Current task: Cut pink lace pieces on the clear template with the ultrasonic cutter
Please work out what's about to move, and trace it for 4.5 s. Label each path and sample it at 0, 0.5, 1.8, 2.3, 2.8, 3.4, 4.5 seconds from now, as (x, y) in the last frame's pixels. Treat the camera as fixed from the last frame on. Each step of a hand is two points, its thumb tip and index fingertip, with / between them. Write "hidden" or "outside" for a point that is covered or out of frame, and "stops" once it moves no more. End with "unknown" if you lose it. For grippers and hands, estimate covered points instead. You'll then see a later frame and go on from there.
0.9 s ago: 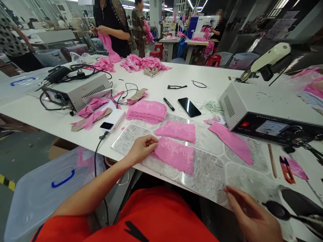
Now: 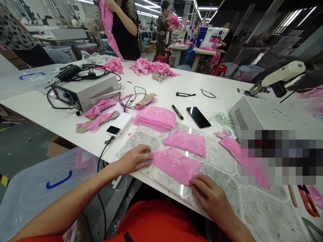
pink lined lace panel: (177, 165) (173, 123) (156, 113) stops
pink lace piece: (186, 143) (186, 143) (182, 140) (178, 138) (179, 166) (187, 166) (225, 189)
left hand: (151, 161)/(153, 161) (154, 110)/(152, 112) (172, 141)/(166, 142) (170, 135)/(168, 139) (154, 161)/(153, 167) (157, 161)/(157, 162) (176, 163)/(172, 165)
right hand: (194, 185)/(189, 182) (191, 117)/(191, 122) (192, 144)/(190, 145) (187, 145)/(185, 142) (198, 186)/(188, 182) (160, 164)/(162, 165) (267, 220)/(267, 225)

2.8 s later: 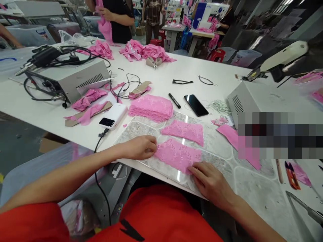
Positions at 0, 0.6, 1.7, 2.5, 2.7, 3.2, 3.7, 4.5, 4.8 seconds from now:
pink lace piece: (178, 155) (185, 156) (221, 174) (221, 175) (221, 175) (221, 175) hidden hidden hidden
plain pink fabric piece: (240, 144) (240, 144) (240, 144) (238, 140) (237, 140) (245, 141) (231, 175) (236, 177) (237, 177)
left hand: (152, 152)/(152, 158) (155, 152)/(155, 153) (175, 153)/(171, 155) (221, 134)/(221, 130) (220, 135)/(219, 132) (225, 129)/(221, 132) (205, 174)/(205, 182) (226, 189)/(221, 184) (224, 180)/(220, 183)
right hand: (196, 174)/(187, 170) (159, 154)/(160, 156) (258, 198)/(258, 202) (254, 157)/(249, 159) (255, 157)/(250, 160) (264, 159)/(258, 161) (257, 193)/(250, 195) (256, 191)/(253, 196) (258, 191)/(254, 196)

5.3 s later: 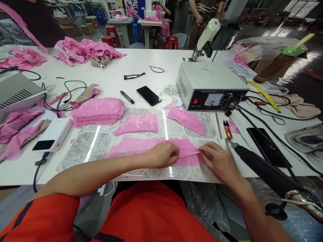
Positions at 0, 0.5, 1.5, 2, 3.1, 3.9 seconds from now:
plain pink fabric piece: (186, 152) (150, 143) (139, 153) (141, 154) (126, 151) (126, 151)
plain pink fabric piece: (189, 160) (189, 160) (189, 160) (189, 160) (179, 152) (185, 151)
left hand: (175, 158)/(175, 162) (140, 125)/(147, 140) (110, 150)/(117, 145) (111, 150)/(118, 143) (161, 158)/(167, 149) (175, 162)/(187, 156)
right hand: (201, 151)/(196, 151) (140, 141)/(136, 144) (157, 143)/(157, 144) (154, 164)/(150, 166) (202, 158)/(197, 154) (212, 162)/(207, 158)

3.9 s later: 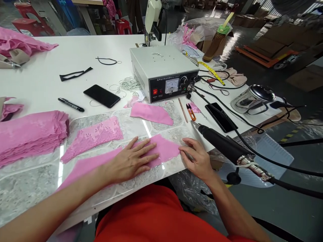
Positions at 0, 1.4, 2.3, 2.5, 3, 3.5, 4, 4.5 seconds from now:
black handheld ultrasonic cutter: (226, 145) (226, 145) (229, 145) (229, 145) (265, 151) (264, 159) (263, 158) (267, 157)
left hand: (149, 167)/(160, 155) (165, 162)/(175, 154) (168, 159)/(177, 154) stops

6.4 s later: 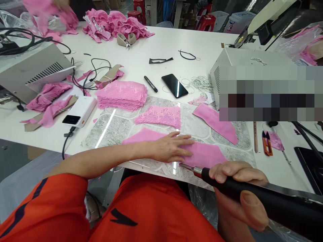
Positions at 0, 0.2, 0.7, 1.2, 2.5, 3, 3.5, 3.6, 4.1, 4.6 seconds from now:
black handheld ultrasonic cutter: (267, 198) (269, 199) (254, 194) (252, 193) (198, 163) (143, 156) (129, 154) (126, 154) (164, 140) (171, 128)
left hand: (185, 161)/(190, 156) (178, 154)/(183, 151) (160, 165)/(169, 158) (159, 167)/(169, 158) (114, 145)/(129, 145) (113, 148)/(129, 149) (114, 149)/(130, 149) (114, 149)/(130, 150) (120, 147)/(130, 144) (135, 148)/(141, 143)
right hand: (246, 192)/(240, 181) (252, 196)/(244, 181) (242, 194)/(233, 176) (233, 188)/(227, 172) (202, 168)/(199, 153) (135, 153)/(137, 142) (122, 153)/(124, 143) (119, 152)/(121, 144) (154, 136)/(152, 127) (158, 124)/(159, 116)

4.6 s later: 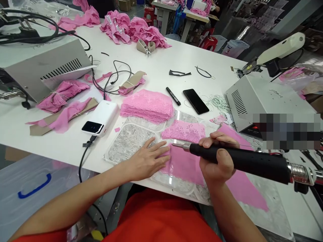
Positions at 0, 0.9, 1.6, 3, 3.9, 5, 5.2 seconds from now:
black handheld ultrasonic cutter: (245, 161) (288, 167) (322, 184) outside outside (321, 187) (296, 177)
left hand: (165, 165)/(170, 159) (169, 163)/(175, 158) (201, 179)/(204, 163) (196, 193)/(203, 185) (195, 198)/(203, 188) (169, 165)/(177, 158) (168, 166)/(175, 157)
right hand: (218, 150)/(219, 141) (254, 151)/(253, 143) (281, 167)/(282, 158) (297, 185)/(289, 175) (307, 195)/(291, 182) (279, 172)/(276, 164) (255, 160)/(256, 154)

